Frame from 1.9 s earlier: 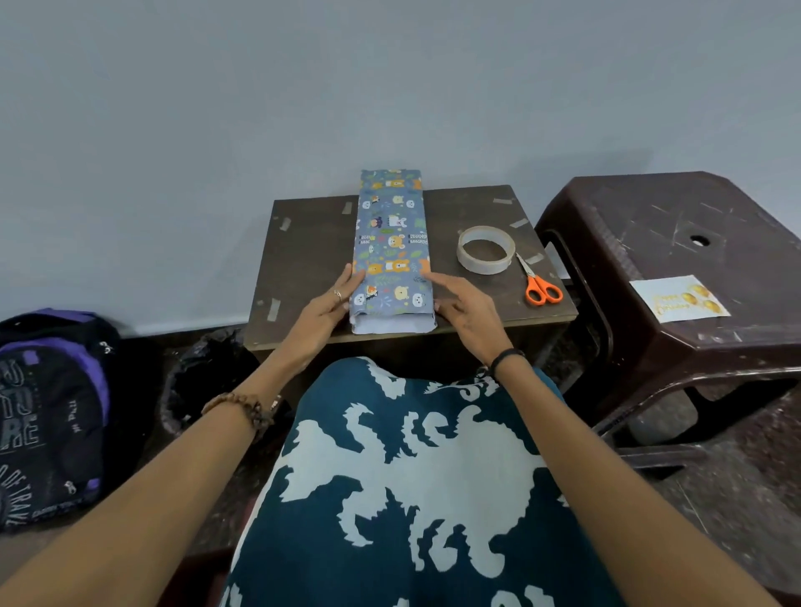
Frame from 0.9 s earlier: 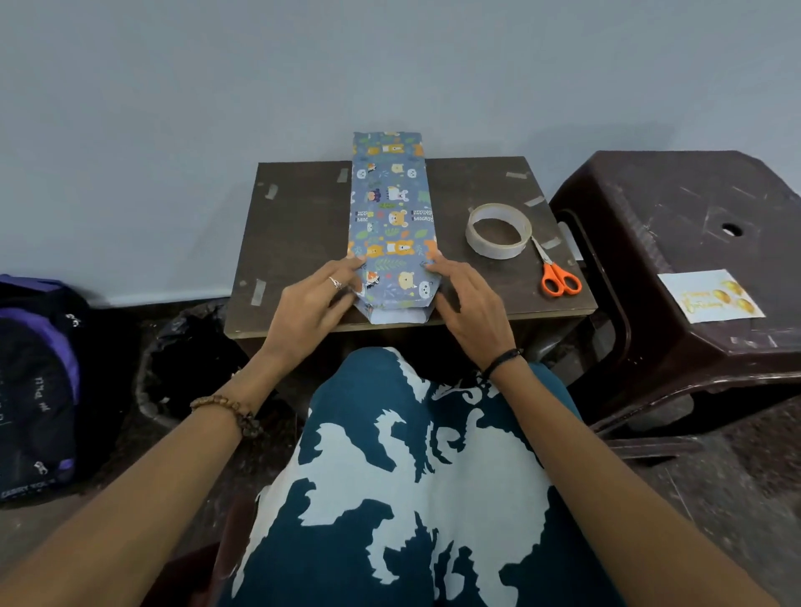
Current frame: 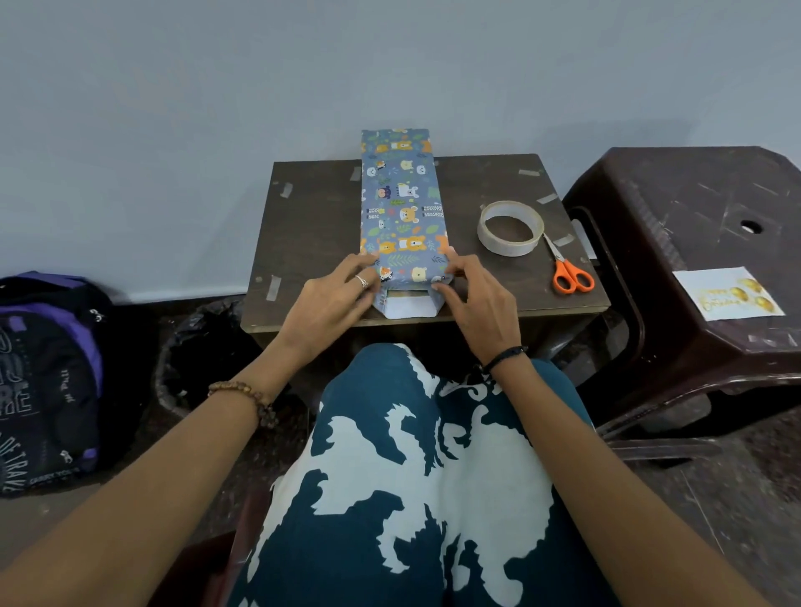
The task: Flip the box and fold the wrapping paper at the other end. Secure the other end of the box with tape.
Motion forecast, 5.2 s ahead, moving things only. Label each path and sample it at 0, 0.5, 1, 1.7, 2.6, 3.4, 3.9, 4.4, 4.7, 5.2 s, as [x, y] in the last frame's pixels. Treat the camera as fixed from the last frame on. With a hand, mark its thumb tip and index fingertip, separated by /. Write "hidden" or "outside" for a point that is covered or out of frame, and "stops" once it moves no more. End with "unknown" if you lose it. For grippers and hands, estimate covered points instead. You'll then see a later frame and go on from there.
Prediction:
left hand: [372, 290]/[373, 290] [373, 297]/[380, 288] [381, 317]/[376, 304] [378, 288]/[372, 289] [385, 317]/[375, 288] [378, 293]/[373, 295] [375, 291]/[378, 280] [429, 289]/[429, 247] [430, 284]/[432, 248] [431, 280]/[434, 244]
right hand: [438, 280]/[446, 263] [440, 280]/[448, 271] [441, 281]/[448, 274] [453, 309]/[442, 263] [439, 295]/[442, 300] [434, 287]/[446, 292] [437, 286]/[460, 279] [442, 280]/[461, 266] [446, 278]/[458, 263] [505, 246]/[493, 231]

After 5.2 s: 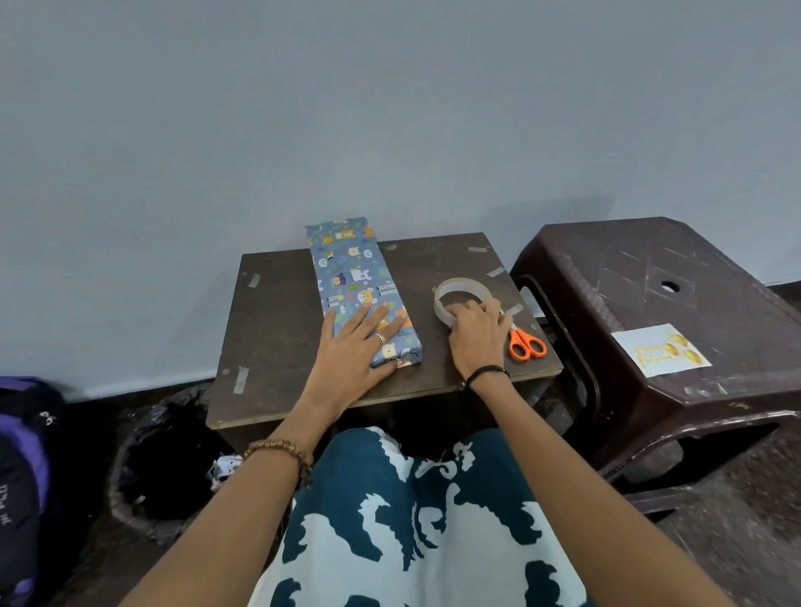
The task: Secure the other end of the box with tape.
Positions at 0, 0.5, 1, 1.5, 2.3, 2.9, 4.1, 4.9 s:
roll of clear tape: [462, 302] [462, 302] [462, 309] [468, 313] [457, 318] [457, 295] stops
right hand: [462, 319]/[450, 305] [430, 309]/[451, 290] [454, 314]/[455, 316] [459, 337]/[453, 340] [452, 336]/[456, 346] [441, 356]/[444, 359] [414, 361]/[413, 359] [418, 353]/[417, 353]

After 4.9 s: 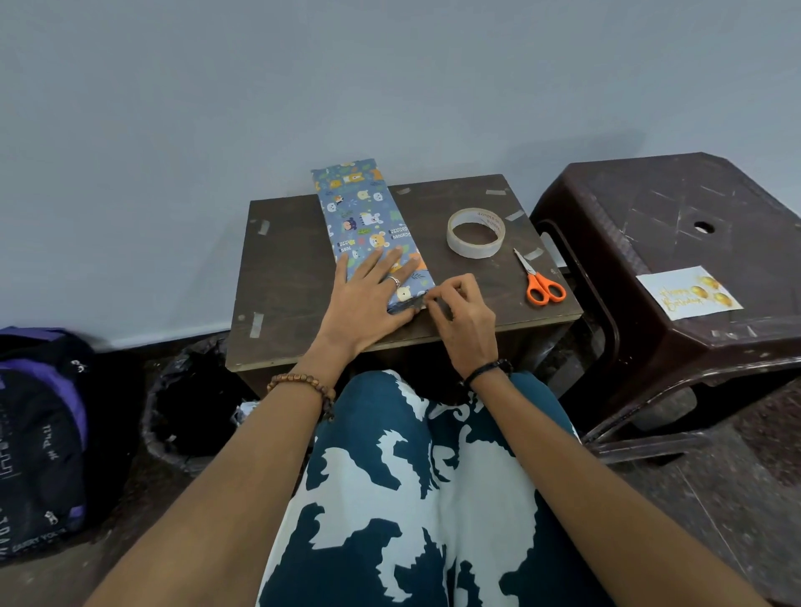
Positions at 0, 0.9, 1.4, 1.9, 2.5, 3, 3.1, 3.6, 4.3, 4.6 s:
roll of clear tape: [476, 232] [476, 232] [476, 232] [476, 232] [476, 232] [474, 231] [464, 235] [466, 248] [468, 242] [464, 235]
right hand: [433, 297]/[432, 298] [435, 291]/[453, 276] [441, 288]/[440, 278] [427, 300]/[430, 280] [453, 292]/[433, 283] [461, 247]/[465, 241] [447, 240]/[450, 242] [476, 266]/[463, 261] [447, 249]/[456, 232] [466, 245]/[453, 232]

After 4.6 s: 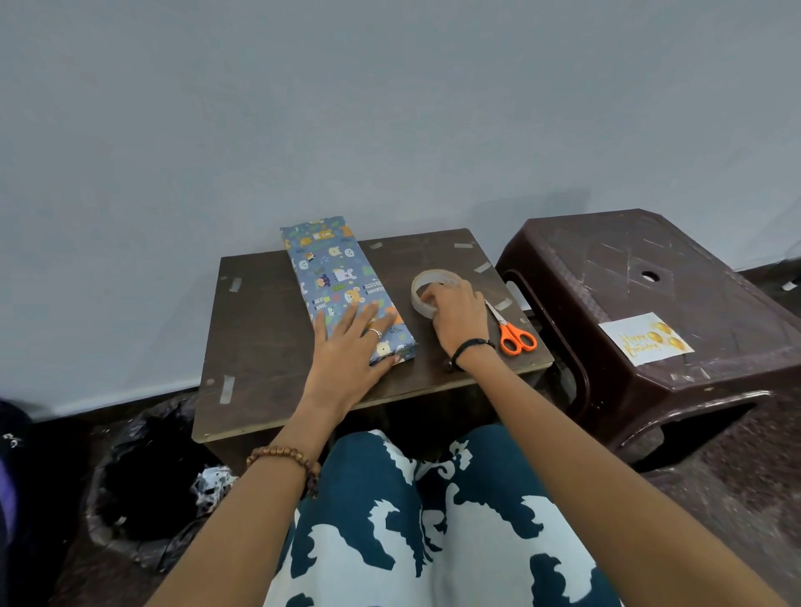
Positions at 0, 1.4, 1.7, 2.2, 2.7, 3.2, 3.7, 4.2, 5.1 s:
box wrapped in blue animal-print paper: [344, 288] [346, 289] [345, 290] [342, 301] [337, 300] [334, 295] [381, 275] [392, 274] [360, 264]
left hand: [392, 356]/[386, 315] [398, 350]/[390, 312] [389, 366]/[383, 308] [337, 400]/[328, 382] [336, 390]/[332, 379] [318, 360]/[324, 361] [320, 225]/[334, 231] [379, 164]/[394, 172] [336, 148]/[326, 134]
right hand: [440, 300]/[427, 288] [427, 328]/[425, 323] [411, 301]/[414, 301] [368, 345]/[374, 344] [364, 348]/[369, 346] [365, 337]/[367, 335] [392, 217]/[398, 221] [448, 153]/[448, 161] [343, 131]/[351, 140]

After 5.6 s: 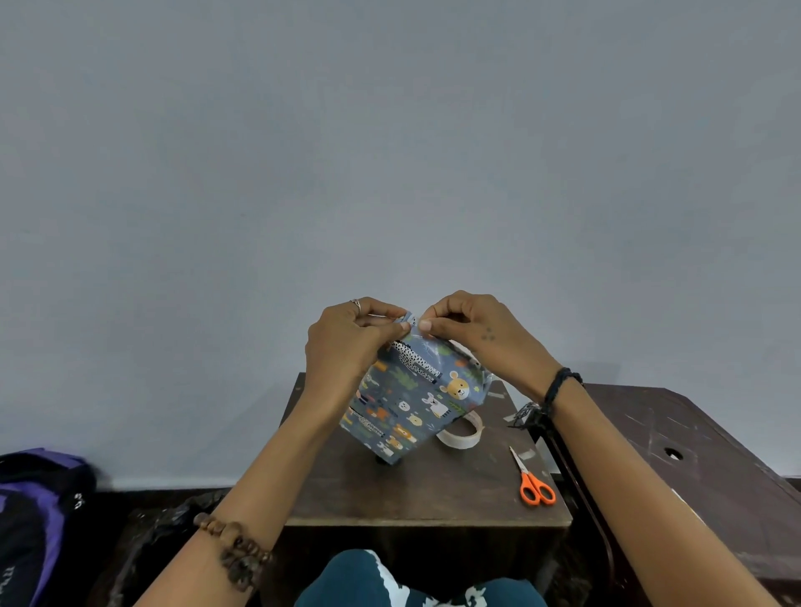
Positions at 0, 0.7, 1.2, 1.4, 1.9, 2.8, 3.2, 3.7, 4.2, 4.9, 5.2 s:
box wrapped in blue animal-print paper: [408, 390] [408, 384] [417, 387] [419, 390] [391, 380] [383, 425] [394, 409] [393, 370] [419, 367] [377, 375] [383, 430]
left hand: [408, 321]/[404, 316] [411, 312]/[411, 306] [424, 324]/[420, 313] [424, 329]/[417, 319] [362, 317]/[369, 295] [367, 445]/[357, 449] [384, 448]/[382, 438] [387, 377]/[375, 359] [384, 357]/[394, 357] [368, 398]/[360, 380] [376, 447]/[366, 443]
right hand: [416, 320]/[418, 328] [409, 312]/[415, 315] [417, 309]/[431, 295] [416, 306]/[427, 301] [425, 344]/[410, 374] [394, 461]/[405, 434] [422, 448]/[422, 424] [439, 405]/[448, 378] [438, 403]/[431, 355] [458, 364]/[459, 350] [439, 420]/[472, 404]

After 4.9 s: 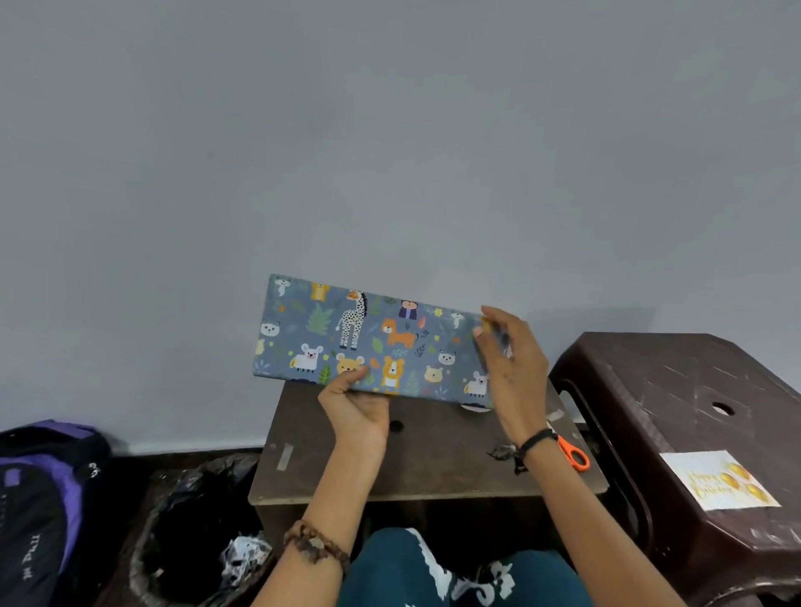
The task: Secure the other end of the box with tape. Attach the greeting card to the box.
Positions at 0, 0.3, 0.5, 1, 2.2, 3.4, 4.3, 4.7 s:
box wrapped in blue animal-print paper: [382, 342] [393, 401] [401, 429] [431, 432] [428, 426] stops
white and gold greeting card: [718, 479] [718, 479] [718, 479] [718, 479] [718, 479] [712, 472] [463, 408] [442, 420]
left hand: [373, 368]/[362, 349] [386, 421]/[374, 417] [391, 432]/[373, 436] [405, 433]/[435, 460] [386, 410]/[374, 374] [702, 461]/[672, 442] [439, 392]/[437, 376] [421, 391]/[424, 372]
right hand: [478, 325]/[480, 308] [456, 388]/[494, 367] [463, 420]/[506, 401] [416, 450]/[424, 432] [453, 409]/[471, 381] [707, 467]/[735, 462] [491, 400]/[496, 391] [502, 376]/[496, 376]

